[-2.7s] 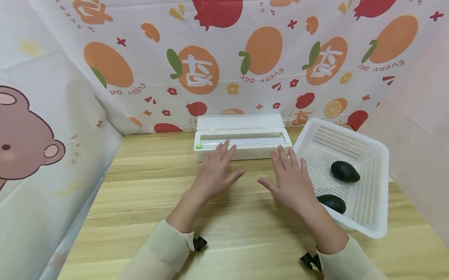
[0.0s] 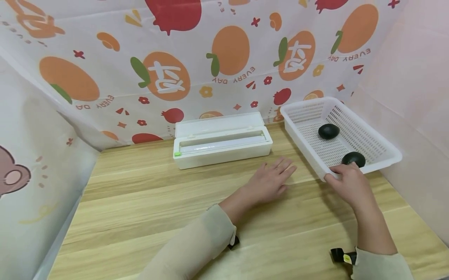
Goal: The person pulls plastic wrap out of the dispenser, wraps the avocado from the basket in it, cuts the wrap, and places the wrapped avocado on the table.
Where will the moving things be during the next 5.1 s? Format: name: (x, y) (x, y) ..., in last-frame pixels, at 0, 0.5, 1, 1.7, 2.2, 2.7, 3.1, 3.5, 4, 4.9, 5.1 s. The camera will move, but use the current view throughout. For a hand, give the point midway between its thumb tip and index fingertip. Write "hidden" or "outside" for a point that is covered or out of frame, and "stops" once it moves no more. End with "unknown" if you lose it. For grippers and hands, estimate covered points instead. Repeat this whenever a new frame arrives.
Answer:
left hand: (282, 177) (243, 162) (193, 144) (174, 151) (171, 155) (173, 157) (174, 156) (174, 152) (173, 147) (176, 142) (176, 144)
right hand: (318, 173) (313, 163) (274, 141) (243, 141) (245, 144) (244, 144) (244, 143) (245, 142) (244, 138) (245, 132) (245, 132)

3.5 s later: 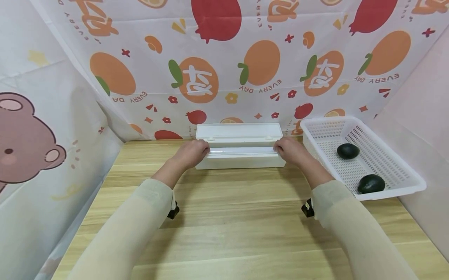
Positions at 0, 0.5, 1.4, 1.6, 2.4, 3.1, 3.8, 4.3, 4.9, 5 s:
clear plastic wrap sheet: (241, 150) (241, 149) (243, 146) (243, 146) (242, 145) (242, 145) (242, 142) (242, 140) stops
left hand: (195, 152) (195, 147) (198, 142) (199, 144) (195, 142) (193, 139) (191, 132) (191, 128) (190, 122) (190, 121)
right hand: (264, 150) (264, 146) (265, 140) (266, 141) (266, 143) (268, 138) (268, 133) (270, 128) (270, 121) (271, 121)

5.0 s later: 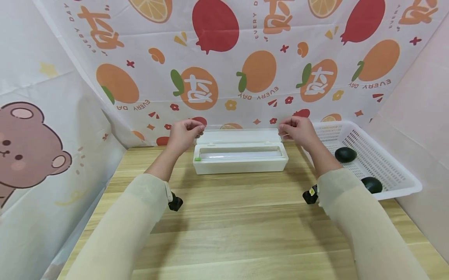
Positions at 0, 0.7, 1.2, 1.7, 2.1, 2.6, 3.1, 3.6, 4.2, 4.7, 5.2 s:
clear plastic wrap sheet: (241, 141) (242, 135) (243, 133) (242, 129) (242, 126) (242, 122) (241, 118) (242, 114) (242, 108) (241, 104) (241, 101)
left hand: (192, 127) (191, 117) (190, 111) (189, 104) (187, 98) (186, 91) (183, 83) (181, 74) (178, 63) (176, 55) (173, 47)
right hand: (269, 125) (272, 117) (273, 111) (273, 105) (275, 99) (275, 91) (276, 83) (278, 73) (280, 60) (282, 53) (285, 45)

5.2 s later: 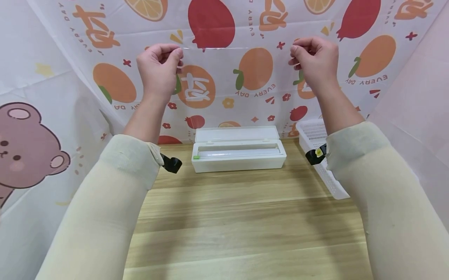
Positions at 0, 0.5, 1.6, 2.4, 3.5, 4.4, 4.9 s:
clear plastic wrap sheet: (238, 99) (238, 95) (240, 108) (242, 199) (241, 203) stops
left hand: (169, 46) (166, 40) (166, 72) (195, 208) (196, 239) (191, 242) (195, 244)
right hand: (280, 42) (282, 35) (302, 79) (275, 223) (266, 242) (266, 233) (263, 243)

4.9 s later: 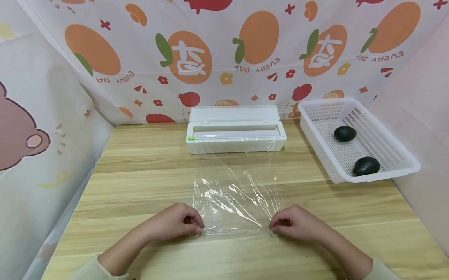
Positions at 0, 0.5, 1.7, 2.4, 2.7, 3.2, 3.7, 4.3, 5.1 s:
dark green avocado: (366, 166) (366, 166) (366, 166) (356, 157) (353, 151) (351, 145) (335, 145) (289, 167) (238, 209)
right hand: (261, 232) (275, 211) (355, 159) (343, 155) (341, 149) (337, 144) (322, 144) (276, 166) (226, 212)

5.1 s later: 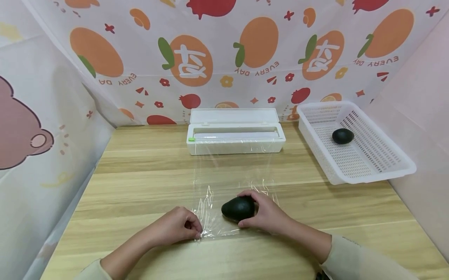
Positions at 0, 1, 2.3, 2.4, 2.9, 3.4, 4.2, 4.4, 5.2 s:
dark green avocado: (239, 208) (238, 211) (237, 211) (238, 210) (237, 207) (237, 204) (238, 203) (238, 200) (238, 198)
clear plastic wrap sheet: (235, 191) (236, 191) (235, 185) (235, 185) (236, 182) (237, 178) (236, 177) (236, 176) (236, 174)
left hand: (188, 239) (190, 236) (213, 226) (213, 224) (218, 211) (224, 204) (227, 198) (228, 196) (223, 200)
right hand: (226, 213) (225, 214) (221, 215) (222, 215) (223, 209) (224, 203) (237, 198) (230, 203) (226, 198)

